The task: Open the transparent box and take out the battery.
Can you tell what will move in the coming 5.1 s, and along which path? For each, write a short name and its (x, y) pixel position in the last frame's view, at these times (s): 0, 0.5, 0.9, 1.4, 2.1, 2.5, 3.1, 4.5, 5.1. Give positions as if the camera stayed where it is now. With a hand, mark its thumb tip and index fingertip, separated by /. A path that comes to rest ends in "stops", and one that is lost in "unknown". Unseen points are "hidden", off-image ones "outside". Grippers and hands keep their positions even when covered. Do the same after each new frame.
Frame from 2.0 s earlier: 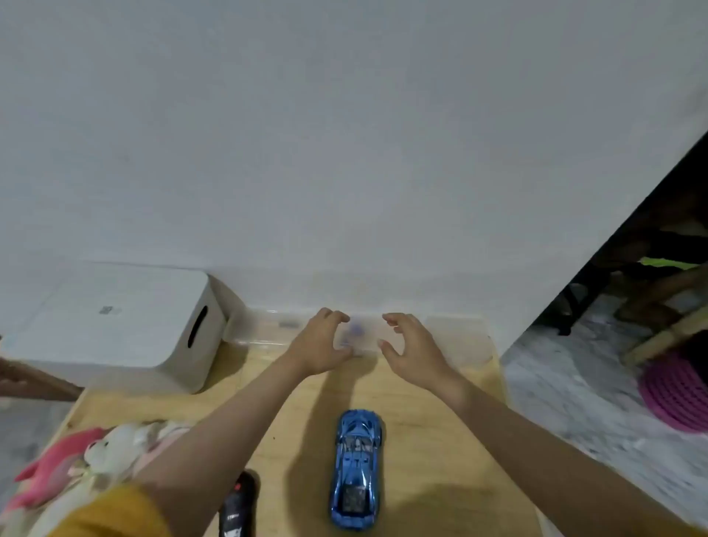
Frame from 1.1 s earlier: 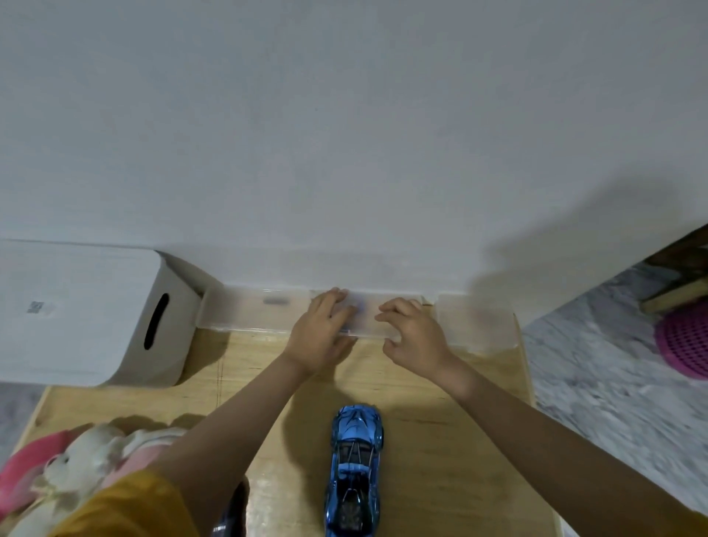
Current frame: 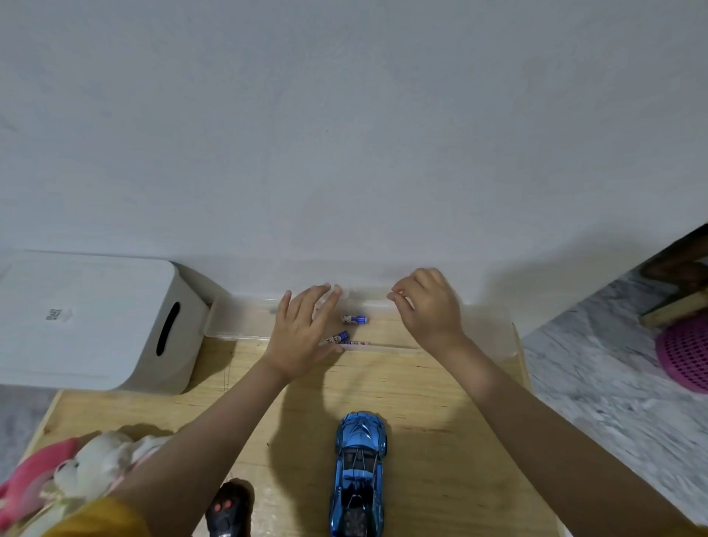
bunch of three blue batteries: (350, 331) (342, 332) (337, 342) (360, 334) (412, 384) (411, 385) (404, 386) stops
left hand: (347, 349)/(334, 289) (338, 348)/(326, 286) (336, 347)/(325, 285) (338, 348)/(326, 286) (337, 350)/(326, 287) (337, 350)/(326, 287) (336, 349)/(327, 292) (333, 352)/(344, 323) (250, 340)/(253, 308)
right hand: (397, 291)/(400, 292) (335, 338)/(335, 331) (332, 340)/(339, 342) (347, 325)/(359, 335) (367, 380)/(382, 380) (366, 384)/(375, 376) (401, 299)/(397, 280) (391, 346)/(377, 325) (279, 344)/(269, 315)

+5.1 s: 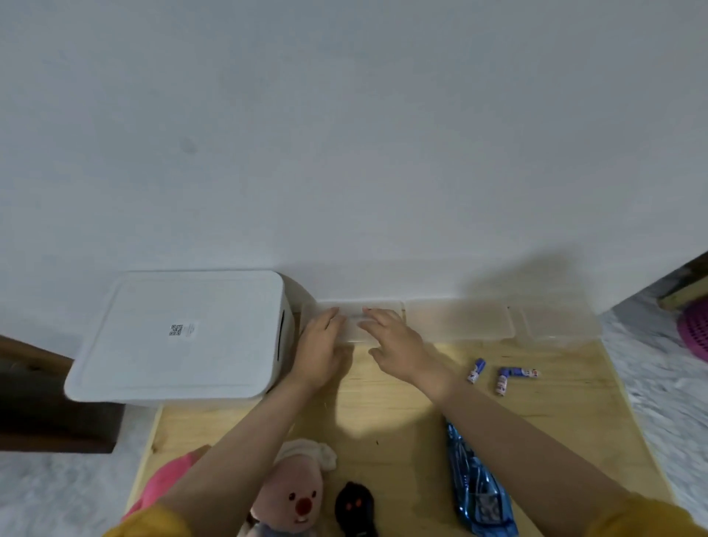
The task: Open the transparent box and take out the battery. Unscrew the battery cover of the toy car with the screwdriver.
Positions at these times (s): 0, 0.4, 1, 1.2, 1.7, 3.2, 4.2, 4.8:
shallow clear plastic box with lid: (352, 323) (346, 322) (349, 321) (346, 321) (346, 321) (357, 326) (370, 344) (370, 344)
small black screwdriver: (359, 317) (359, 317) (359, 317) (359, 317) (360, 319) (395, 338) (532, 435) (533, 439)
blue toy car: (478, 485) (478, 485) (478, 485) (478, 485) (478, 485) (478, 485) (478, 456) (517, 481)
left hand: (341, 344)/(340, 313) (339, 353)/(341, 324) (350, 344)/(333, 301) (345, 345)/(329, 300) (338, 344)/(321, 289) (357, 344)/(322, 290) (529, 485)/(498, 423) (548, 496)/(530, 439)
right hand: (372, 346)/(358, 319) (376, 341)/(360, 321) (373, 320)/(366, 307) (373, 308)/(372, 294) (369, 326)/(368, 316) (402, 353)/(397, 347) (557, 466)/(556, 453) (555, 468)/(554, 471)

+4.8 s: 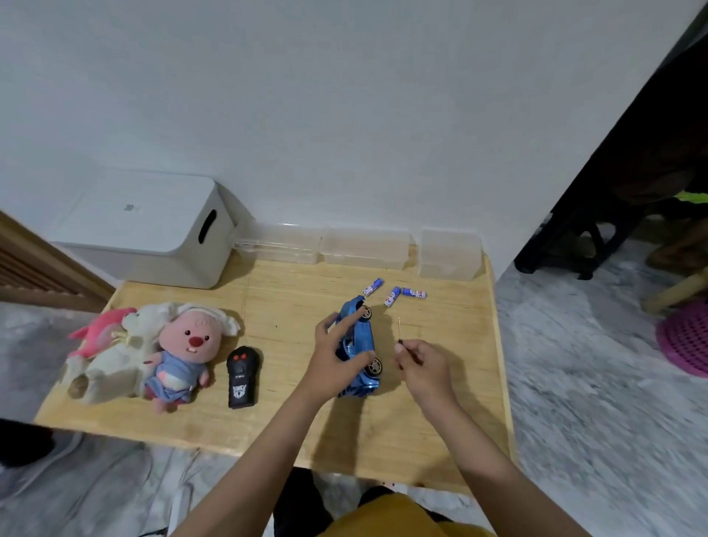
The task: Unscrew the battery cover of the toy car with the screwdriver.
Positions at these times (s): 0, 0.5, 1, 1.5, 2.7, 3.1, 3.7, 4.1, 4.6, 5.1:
small black screwdriver: (399, 337) (375, 335) (380, 330) (383, 330) (385, 310) (389, 306) (385, 289) (388, 287) (382, 290) (378, 302)
blue toy car: (357, 345) (349, 345) (352, 345) (352, 345) (365, 333) (366, 335) (370, 333) (369, 332) (368, 336) (362, 340)
black battery cover: hidden hidden (351, 342) (352, 342) (364, 330) (365, 331) (368, 330) (367, 327) (365, 333) (359, 339)
left hand: (374, 354)/(367, 310) (353, 352)/(350, 308) (332, 353)/(334, 313) (364, 362)/(341, 324) (373, 350)/(353, 312) (371, 351)/(353, 315) (372, 350)/(357, 312) (371, 346)/(355, 309) (367, 352)/(353, 316) (362, 357)/(346, 323)
right hand: (396, 346)/(394, 347) (371, 343)/(369, 347) (377, 339)/(376, 341) (381, 341)/(378, 343) (398, 310)/(388, 304) (392, 302)/(383, 301) (383, 290)/(390, 272) (387, 289)/(391, 276) (381, 292)/(382, 281) (375, 302)/(382, 292)

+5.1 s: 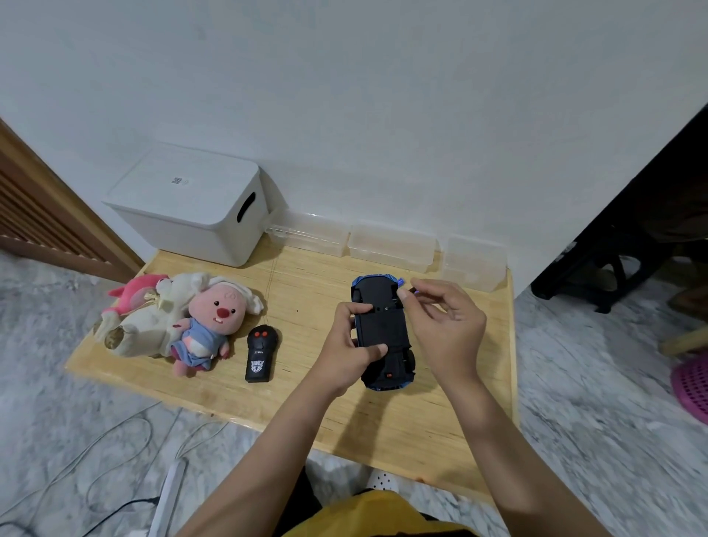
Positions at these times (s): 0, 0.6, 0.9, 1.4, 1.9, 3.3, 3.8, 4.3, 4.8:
small black screwdriver: (408, 292) (408, 296) (412, 296) (411, 298) (413, 302) hidden hidden hidden (430, 356)
blue toy car: (382, 332) (386, 340) (387, 339) (385, 337) (386, 335) (377, 349) (377, 347) (376, 360) (363, 358)
black battery cover: (382, 328) (386, 339) (387, 340) (385, 336) (387, 330) (384, 339) (381, 337) (393, 335) (428, 388)
left hand: (383, 345)/(372, 311) (387, 355)/(375, 318) (387, 354)/(375, 317) (385, 351)/(374, 315) (386, 347)/(373, 311) (377, 361)/(370, 326) (375, 362)/(372, 322) (377, 377)/(374, 331) (363, 375)/(362, 331)
right hand: (405, 292)/(414, 283) (405, 296)/(411, 286) (408, 292)/(418, 289) (408, 295)/(415, 287) (433, 294)/(445, 292) (412, 334)/(414, 331) (390, 332)/(392, 327) (407, 336)/(408, 332) (437, 385)/(439, 382)

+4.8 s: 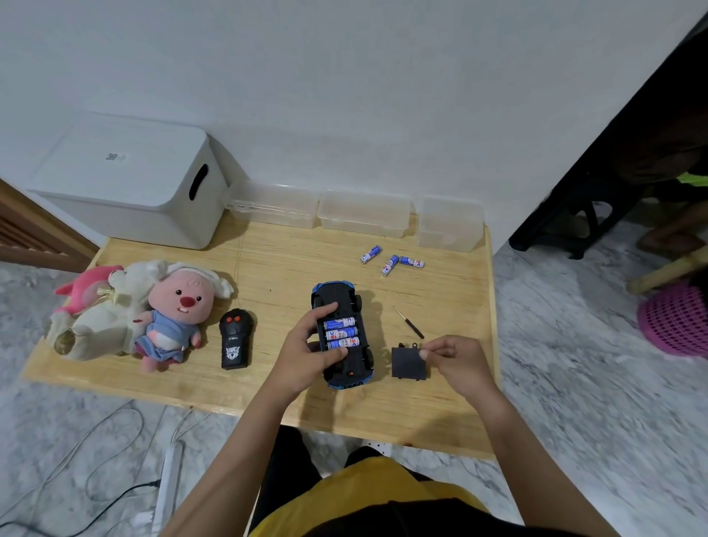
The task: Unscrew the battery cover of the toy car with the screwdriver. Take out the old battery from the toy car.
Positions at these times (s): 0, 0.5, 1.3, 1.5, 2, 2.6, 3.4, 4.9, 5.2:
blue toy car: (342, 334) (341, 338) (360, 329) (361, 328) (360, 327) (358, 316) (343, 318) (347, 331) (346, 329)
blue and white AA battery: (344, 343) (344, 343) (344, 343) (374, 331) (372, 330) hidden hidden (392, 363) (389, 365)
blue and white AA battery: (342, 333) (342, 333) (342, 333) (342, 333) (342, 333) (369, 319) (349, 328) (385, 354) (384, 339)
left hand: (344, 351)/(338, 308) (342, 356)/(337, 311) (374, 355)/(361, 301) (378, 360)/(366, 301) (375, 358)/(363, 300) (376, 357)/(358, 294) (365, 357)/(340, 295) (359, 369)/(343, 303) (359, 368)/(343, 302)
right hand: (419, 353)/(421, 350) (420, 358)/(423, 358) (377, 322)/(372, 316) (378, 320)/(374, 314) (363, 306)/(376, 312) (392, 315)/(376, 316) (372, 318)/(360, 316) (380, 283)/(376, 298) (386, 275)/(377, 305)

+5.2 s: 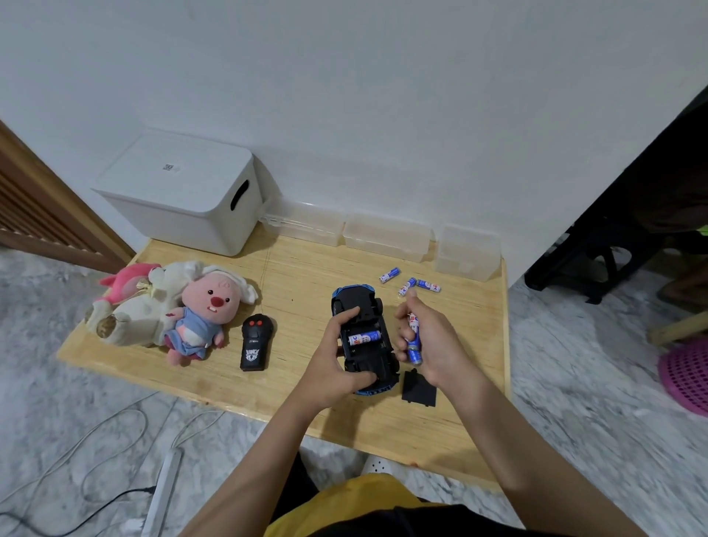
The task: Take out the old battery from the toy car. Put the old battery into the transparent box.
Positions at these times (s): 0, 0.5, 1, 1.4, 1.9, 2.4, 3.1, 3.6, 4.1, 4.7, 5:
blue toy car: (364, 339) (375, 351) (373, 359) (374, 364) (363, 339) (359, 345) (357, 361) stops
blue and white AA battery: (414, 354) hidden hidden hidden hidden (432, 356) hidden hidden hidden hidden hidden
blue and white AA battery: (414, 327) (394, 333) (399, 324) (403, 317) (407, 308) (425, 346) (490, 280) hidden hidden hidden hidden
blue and white AA battery: (364, 338) (373, 344) (371, 351) (371, 355) (381, 312) (424, 365) hidden hidden hidden hidden hidden
left hand: (374, 378)/(364, 313) (381, 381)/(372, 319) (377, 383)/(373, 324) (377, 387)/(375, 329) (366, 370)/(358, 308) (355, 377)/(360, 320) (409, 298)/(402, 264) (441, 273)/(447, 237) (444, 269)/(449, 242) stops
right hand: (407, 291)/(396, 318) (372, 353)/(358, 337) (369, 355)/(360, 339) (368, 361)/(361, 341) (384, 300)/(381, 290) (420, 318)/(408, 317) (464, 268)/(466, 269) (466, 284)/(478, 260) (472, 281)/(481, 262) (488, 281)/(484, 266) (481, 292)/(482, 269)

